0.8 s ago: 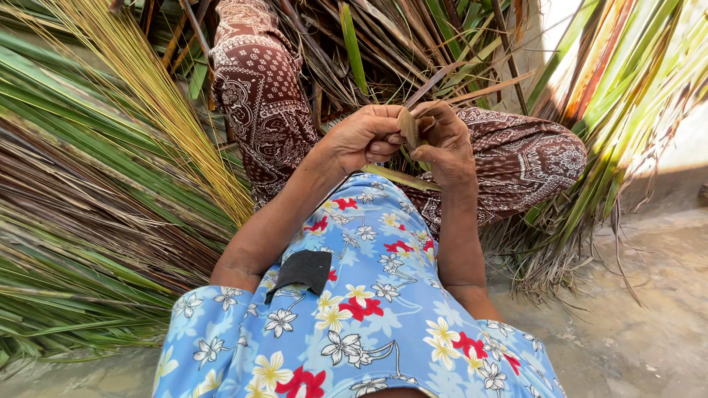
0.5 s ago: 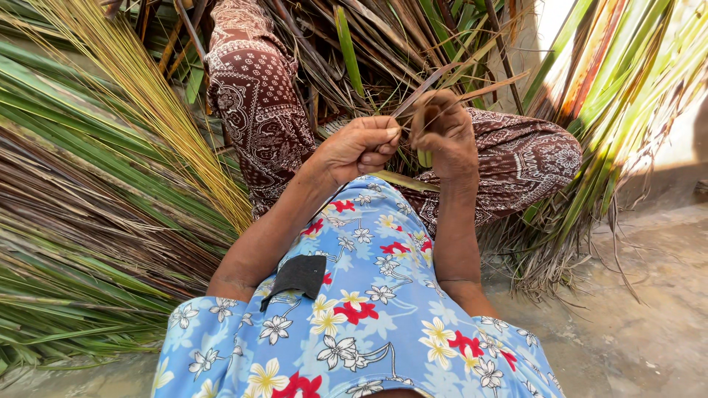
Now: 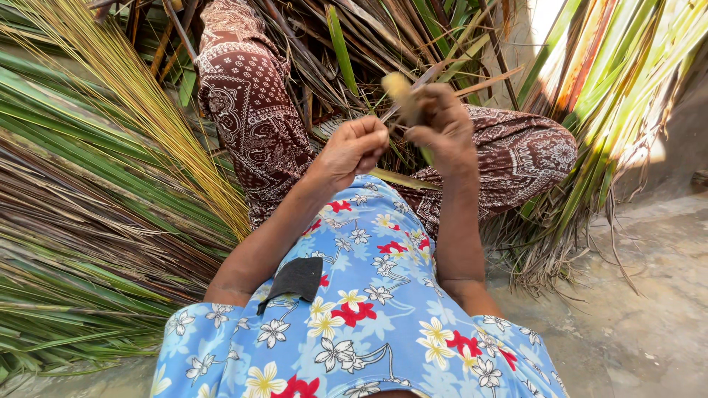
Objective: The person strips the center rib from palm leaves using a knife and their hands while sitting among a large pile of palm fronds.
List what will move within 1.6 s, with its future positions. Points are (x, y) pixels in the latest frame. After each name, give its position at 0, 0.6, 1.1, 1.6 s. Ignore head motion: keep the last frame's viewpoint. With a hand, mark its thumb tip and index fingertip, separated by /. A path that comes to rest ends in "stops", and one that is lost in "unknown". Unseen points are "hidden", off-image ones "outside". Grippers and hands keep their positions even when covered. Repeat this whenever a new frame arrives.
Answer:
knife with green handle: (425, 138) (435, 113) (462, 87) (543, 77)
dry brown palm leaf: (398, 108) (413, 109) (420, 107) (435, 97)
left hand: (385, 134)/(385, 139) (388, 134)/(390, 144) (370, 155)/(370, 166) (340, 166)/(346, 177)
right hand: (408, 129)/(423, 93) (434, 114)/(434, 85) (466, 81)/(462, 56) (596, 40)/(590, 23)

